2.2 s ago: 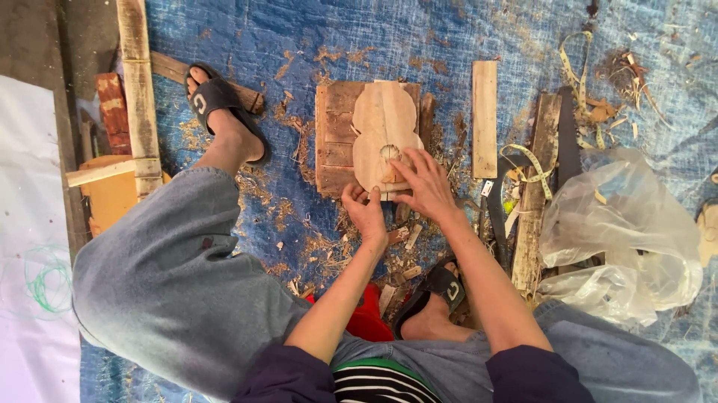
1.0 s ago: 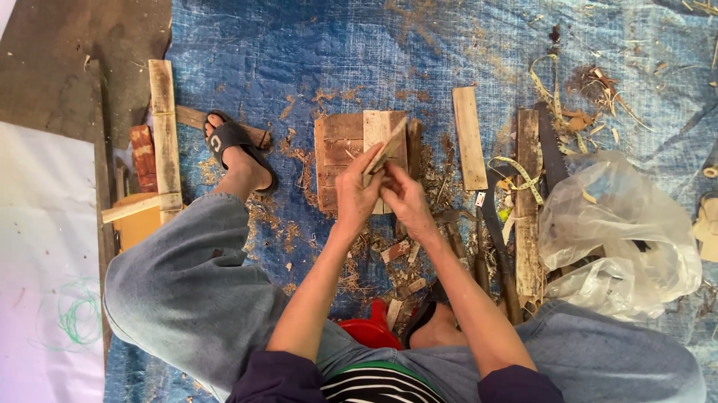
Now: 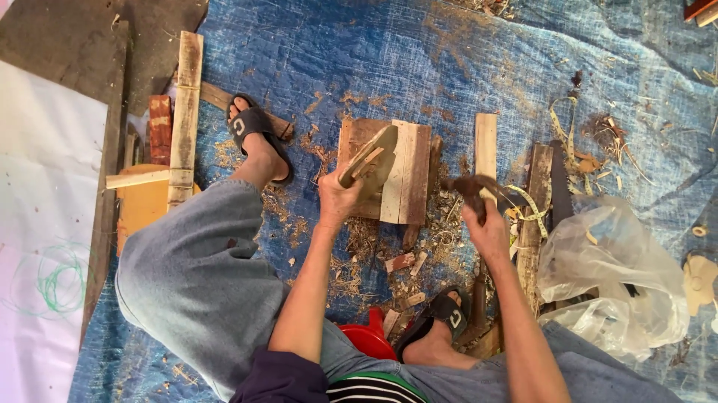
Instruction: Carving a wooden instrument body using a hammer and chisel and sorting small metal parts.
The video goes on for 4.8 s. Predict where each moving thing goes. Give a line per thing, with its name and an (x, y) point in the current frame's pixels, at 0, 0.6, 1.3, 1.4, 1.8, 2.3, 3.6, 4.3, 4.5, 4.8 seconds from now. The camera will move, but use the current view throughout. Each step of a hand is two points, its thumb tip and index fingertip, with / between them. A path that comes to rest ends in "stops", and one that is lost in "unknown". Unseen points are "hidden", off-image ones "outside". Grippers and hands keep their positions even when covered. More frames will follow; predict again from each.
guitar-shaped wooden instrument body: (371, 159) (368, 160) (369, 159) (368, 157) (368, 161) (370, 160) (394, 155) (395, 169) stops
claw hammer with wooden handle: (485, 222) (465, 208) (457, 188) (453, 192) (443, 234) (426, 234) (485, 214) (462, 260) stops
left hand: (362, 179)/(365, 170) (361, 181)/(366, 169) (363, 177)/(363, 178) (372, 185)/(365, 155) (348, 157)/(359, 146) (363, 165)/(368, 149) (379, 171)/(360, 156) (381, 210)/(379, 185) (377, 208)/(379, 193) (381, 210)/(378, 197)
right hand: (462, 210)/(470, 212) (416, 179)/(426, 176) (434, 169)/(436, 175) (432, 179)/(436, 181) (433, 174)/(418, 194) (417, 169)/(399, 189) (472, 191)/(471, 201) (446, 235)/(452, 240) (452, 238)/(460, 240) (464, 237)/(473, 228)

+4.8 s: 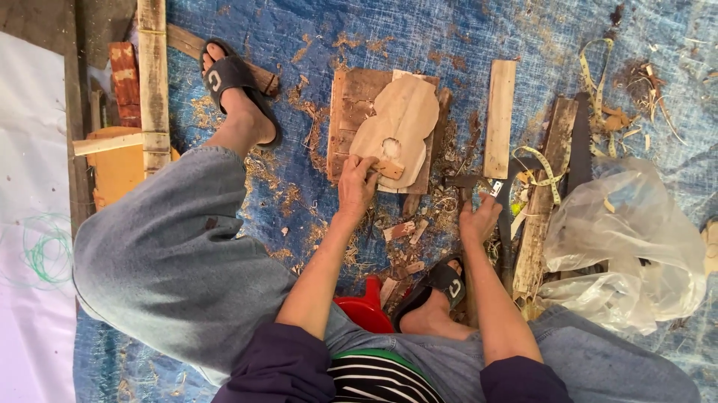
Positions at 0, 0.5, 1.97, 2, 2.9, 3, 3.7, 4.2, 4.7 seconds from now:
claw hammer with wooden handle: (467, 229) (464, 229) (493, 219) (493, 215) (511, 137) (507, 134) (546, 183) (551, 187) (509, 208)
left hand: (379, 177)/(376, 163) (380, 177)/(379, 165) (380, 170)/(379, 162) (380, 170)/(379, 162) (377, 168)/(377, 164) (377, 167)/(376, 163) (398, 181)/(397, 184) (404, 180)/(406, 171) (405, 182)/(408, 170)
right hand: (470, 205)/(480, 196) (379, 172)/(392, 161) (485, 203)/(472, 186) (487, 203)/(472, 181) (479, 127)/(480, 135) (471, 126)/(470, 137) (527, 158)/(510, 171) (510, 171)/(500, 192) (482, 183)/(481, 196)

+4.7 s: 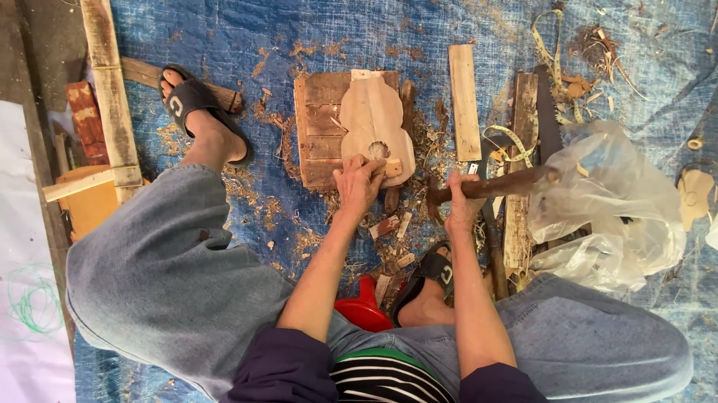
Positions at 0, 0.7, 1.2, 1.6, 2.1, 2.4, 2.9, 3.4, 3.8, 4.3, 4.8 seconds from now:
claw hammer with wooden handle: (485, 188) (453, 176) (456, 169) stops
right hand: (453, 168)/(455, 181) (435, 162)/(467, 161) (389, 167)/(418, 165) (393, 170)/(415, 167) (391, 168)/(414, 167) (391, 168)/(412, 164) (388, 164)/(407, 158) (389, 163)/(409, 158) (388, 166)/(405, 160) (390, 167)/(411, 164) (384, 172)/(402, 165)

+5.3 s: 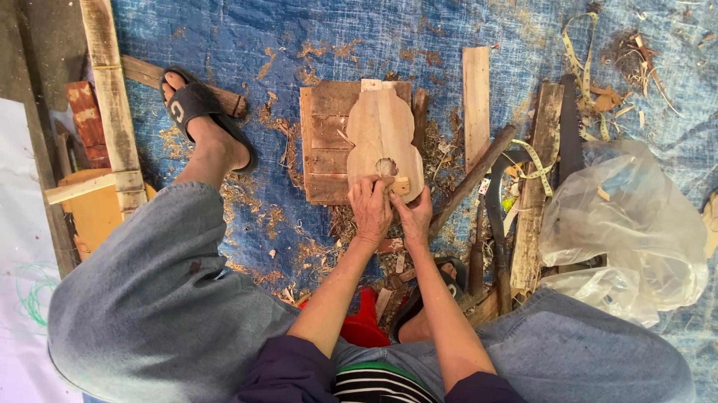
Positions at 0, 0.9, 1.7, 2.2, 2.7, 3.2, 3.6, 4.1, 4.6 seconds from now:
right hand: (390, 192)/(411, 179) (389, 192)/(411, 178) (396, 193)/(415, 181) (394, 188)/(402, 174) (393, 187)/(396, 176) (391, 186)/(392, 177) (389, 186)/(391, 177) (389, 188)/(392, 175) (452, 183)/(445, 173)

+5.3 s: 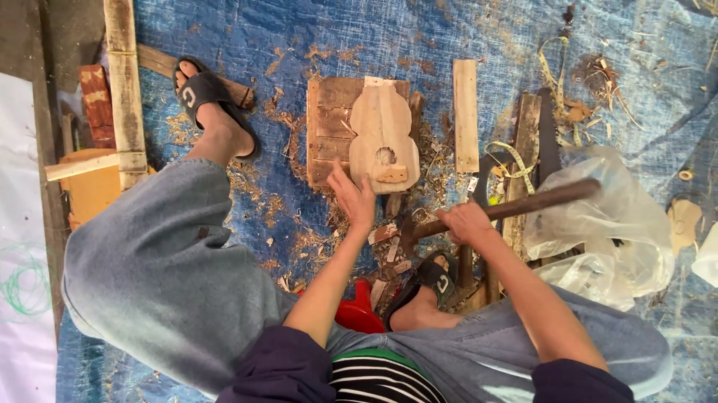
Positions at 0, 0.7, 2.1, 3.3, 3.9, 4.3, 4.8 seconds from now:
guitar-shaped wooden instrument body: (383, 138) (373, 120) (375, 109) (374, 114) (372, 124) (375, 130) (377, 134)
claw hammer with wooden handle: (482, 215) (513, 213) (421, 179) (424, 166) (455, 202) (445, 224) (441, 230)
left hand: (365, 176)/(338, 158) (333, 127)/(327, 115) (357, 142)/(345, 122) (368, 155)/(348, 116) (370, 167)/(345, 144) (357, 168)/(349, 159) (354, 166)/(320, 159)
right hand: (456, 231)/(448, 220) (483, 210)/(486, 201) (386, 170)/(398, 172) (398, 152)/(405, 159) (439, 186)/(448, 197) (425, 207)/(432, 218) (423, 213)/(430, 220)

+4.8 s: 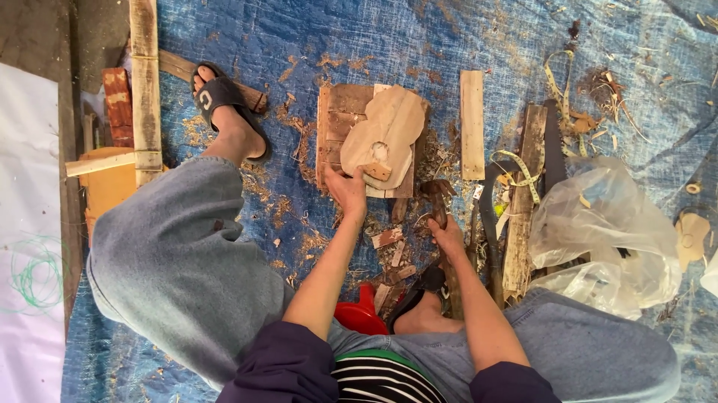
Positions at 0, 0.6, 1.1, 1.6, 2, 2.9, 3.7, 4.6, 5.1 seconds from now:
guitar-shaped wooden instrument body: (386, 137) (413, 156) (428, 181) (438, 185) (436, 185) (416, 123) (378, 131) stops
claw hammer with wooden handle: (447, 235) (457, 233) (517, 230) (509, 242) (507, 240) (475, 256) (453, 250) (462, 243) (463, 217)
left hand: (363, 167)/(329, 159) (388, 147)/(384, 141) (436, 160)/(429, 157) (438, 160)/(438, 158) (432, 160)/(434, 160) (386, 149)/(381, 152) (375, 174)/(375, 163) (375, 176)/(374, 172) (380, 177)/(378, 171)
right hand: (429, 217)/(435, 224) (441, 214)/(457, 216) (511, 202)/(511, 202) (486, 217)/(497, 214) (481, 214)/(490, 215) (468, 237)/(479, 238) (438, 237)/(454, 235) (450, 223)/(458, 228) (439, 200)/(454, 203)

